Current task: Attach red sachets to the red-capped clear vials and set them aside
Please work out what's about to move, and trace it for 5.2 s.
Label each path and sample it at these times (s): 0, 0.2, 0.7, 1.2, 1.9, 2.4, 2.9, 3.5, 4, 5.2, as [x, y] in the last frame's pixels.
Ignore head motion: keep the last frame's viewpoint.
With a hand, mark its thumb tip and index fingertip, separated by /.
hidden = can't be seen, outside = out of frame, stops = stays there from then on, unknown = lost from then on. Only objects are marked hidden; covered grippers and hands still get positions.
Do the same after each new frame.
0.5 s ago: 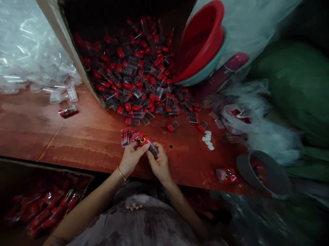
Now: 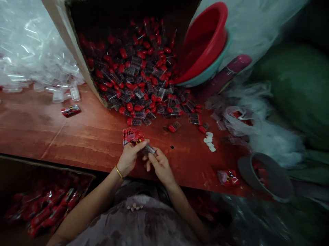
red printed sachet: [139, 141] [139, 143] [89, 128] [71, 132] stops
red-capped clear vial: [145, 146] [142, 145] [89, 128] [71, 132] stops
red printed sachet: hidden hidden hidden hidden [147, 135] [147, 138] [150, 134] [146, 139] [147, 143] [148, 135]
red-capped clear vial: [174, 127] [174, 127] [176, 125] [164, 135] [167, 137] [167, 137] [167, 137] [166, 147] [158, 154] [153, 147]
left hand: [148, 143]/[148, 143] [150, 145]/[150, 148] [97, 130]/[101, 131] [141, 142]/[143, 137] [148, 139]/[148, 137] [152, 141]/[150, 148] [152, 139]/[150, 143] [146, 135]/[144, 138] [148, 140]/[146, 143] [152, 145]/[153, 150]
right hand: [148, 154]/[147, 150] [146, 153]/[146, 153] [157, 129]/[164, 124] [158, 141]/[165, 133] [151, 140]/[147, 143] [154, 142]/[153, 150] [154, 141]/[150, 150] [166, 150]/[163, 145] [158, 157]/[154, 158] [155, 151]/[151, 153]

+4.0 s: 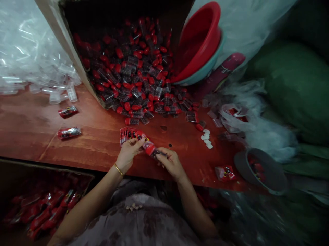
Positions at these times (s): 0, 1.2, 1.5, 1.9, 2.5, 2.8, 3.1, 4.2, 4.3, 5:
red printed sachet: [69, 133] [69, 133] [69, 133] [69, 133] [69, 133] [69, 133] [69, 133] [69, 136] [72, 136] [71, 140]
red-capped clear vial: [69, 133] [69, 133] [69, 133] [69, 133] [69, 133] [69, 133] [69, 133] [69, 136] [72, 136] [71, 140]
red printed sachet: [144, 141] [144, 134] [140, 135] [137, 135] [133, 142] [94, 146] [87, 149] stops
red-capped clear vial: [156, 152] [151, 146] [149, 146] [144, 143] [135, 145] [94, 146] [87, 149] stops
left hand: [146, 139]/[144, 142] [150, 144]/[151, 148] [149, 143]/[149, 147] [146, 140]/[147, 145] [137, 150]/[139, 153] [97, 149]/[95, 161] [75, 139]/[65, 123] [74, 141]/[71, 135] [76, 141]/[74, 134] [77, 143]/[69, 129]
right hand: [156, 155]/[153, 156] [153, 149]/[149, 152] [152, 151]/[148, 153] [148, 150]/[146, 148] [135, 151]/[139, 152] [118, 147]/[118, 147] [93, 135]/[93, 132] [75, 137]/[78, 136] stops

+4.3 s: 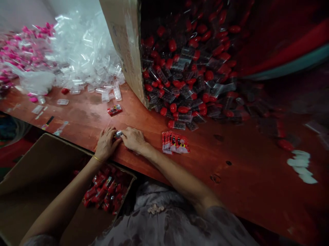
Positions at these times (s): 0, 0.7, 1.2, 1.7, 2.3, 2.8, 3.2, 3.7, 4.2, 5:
red printed sachet: [118, 134] [117, 137] [115, 140] [119, 135] [118, 134] stops
red-capped clear vial: [118, 134] [117, 137] [115, 140] [119, 135] [118, 134] stops
red printed sachet: hidden hidden hidden hidden hidden hidden hidden hidden [191, 141] [186, 152]
red-capped clear vial: hidden hidden hidden hidden hidden [194, 132] [207, 144] [214, 147] [212, 149] [206, 150]
left hand: [120, 138]/[118, 131] [121, 140]/[115, 127] [114, 144]/[110, 144] [118, 142]/[116, 139] unknown
right hand: [121, 136]/[122, 135] [120, 135]/[122, 135] [120, 136]/[122, 135] [121, 136]/[125, 133] [139, 134]/[138, 126] [203, 130]/[200, 120] [216, 147]/[218, 135] [197, 156]/[192, 149] [189, 147]/[182, 149] [206, 152]/[209, 145]

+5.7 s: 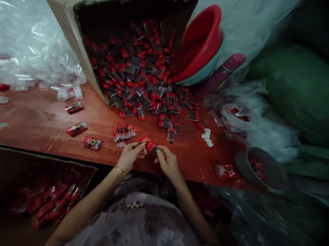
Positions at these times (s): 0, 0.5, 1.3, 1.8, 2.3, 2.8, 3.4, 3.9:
red printed sachet: [144, 141] [142, 142] [145, 139] [143, 138] [139, 138] [141, 137] [140, 139] [133, 136]
red-capped clear vial: [153, 148] [151, 158] [151, 150] [151, 147] [145, 146] [148, 145] [146, 144] [139, 143]
right hand: [158, 151]/[154, 150] [155, 156]/[151, 158] [156, 150]/[151, 151] [156, 148]/[151, 148] [152, 148]/[148, 149] [151, 149]/[147, 150] [152, 149]/[147, 148] [144, 148]/[140, 148]

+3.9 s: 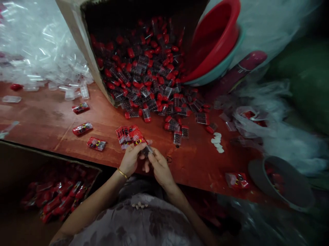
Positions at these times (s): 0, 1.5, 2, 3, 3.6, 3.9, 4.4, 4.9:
red printed sachet: [138, 138] [96, 131] stops
red-capped clear vial: [143, 146] [96, 131] stops
red printed sachet: hidden hidden [139, 133] [148, 137] [153, 143] [152, 144] [150, 138] [143, 139]
red-capped clear vial: [177, 138] [175, 140] [175, 139] [178, 137] [163, 161] [162, 157] [156, 145] [149, 144]
left hand: [147, 144]/[152, 144] [137, 135]/[139, 132] [139, 135]/[141, 132] [151, 136]/[146, 140] [155, 142]/[151, 146] [154, 144]/[152, 143] [157, 148]/[156, 145] [149, 140]/[149, 141]
right hand: [149, 152]/[145, 152] [173, 143]/[176, 137] [154, 145]/[153, 140] [170, 139]/[174, 134] [168, 160]/[161, 159] [167, 156]/[161, 154] [161, 150]/[157, 147] [152, 151]/[150, 147]

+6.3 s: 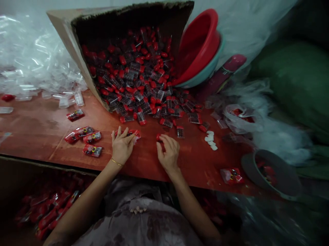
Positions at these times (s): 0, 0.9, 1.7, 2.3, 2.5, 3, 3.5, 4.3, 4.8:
red printed sachet: [135, 135] [141, 143] [146, 146] [141, 143] [140, 144] [137, 145] [129, 145] [91, 128] [91, 128]
red-capped clear vial: [161, 140] [165, 137] [157, 159] [155, 155] [150, 151] [144, 152] [134, 149] [91, 128] [91, 128]
red-capped clear vial: [180, 131] [180, 131] [180, 131] [180, 131] [180, 131] [180, 131] [180, 131] [174, 137] [171, 144]
left hand: [136, 139]/[138, 135] [144, 141]/[141, 143] [147, 143]/[146, 147] [149, 149]/[146, 146] [148, 147]/[146, 146] [149, 148]/[151, 146] [139, 145]/[144, 144] [128, 136]/[126, 130] [141, 140]/[142, 135]
right hand: [158, 143]/[157, 138] [153, 143]/[148, 145] [167, 160]/[160, 160] [161, 154]/[155, 154] [157, 155]/[152, 152] [151, 155]/[147, 154] [138, 154]/[138, 155] [175, 141]/[176, 134] [170, 147]/[171, 138]

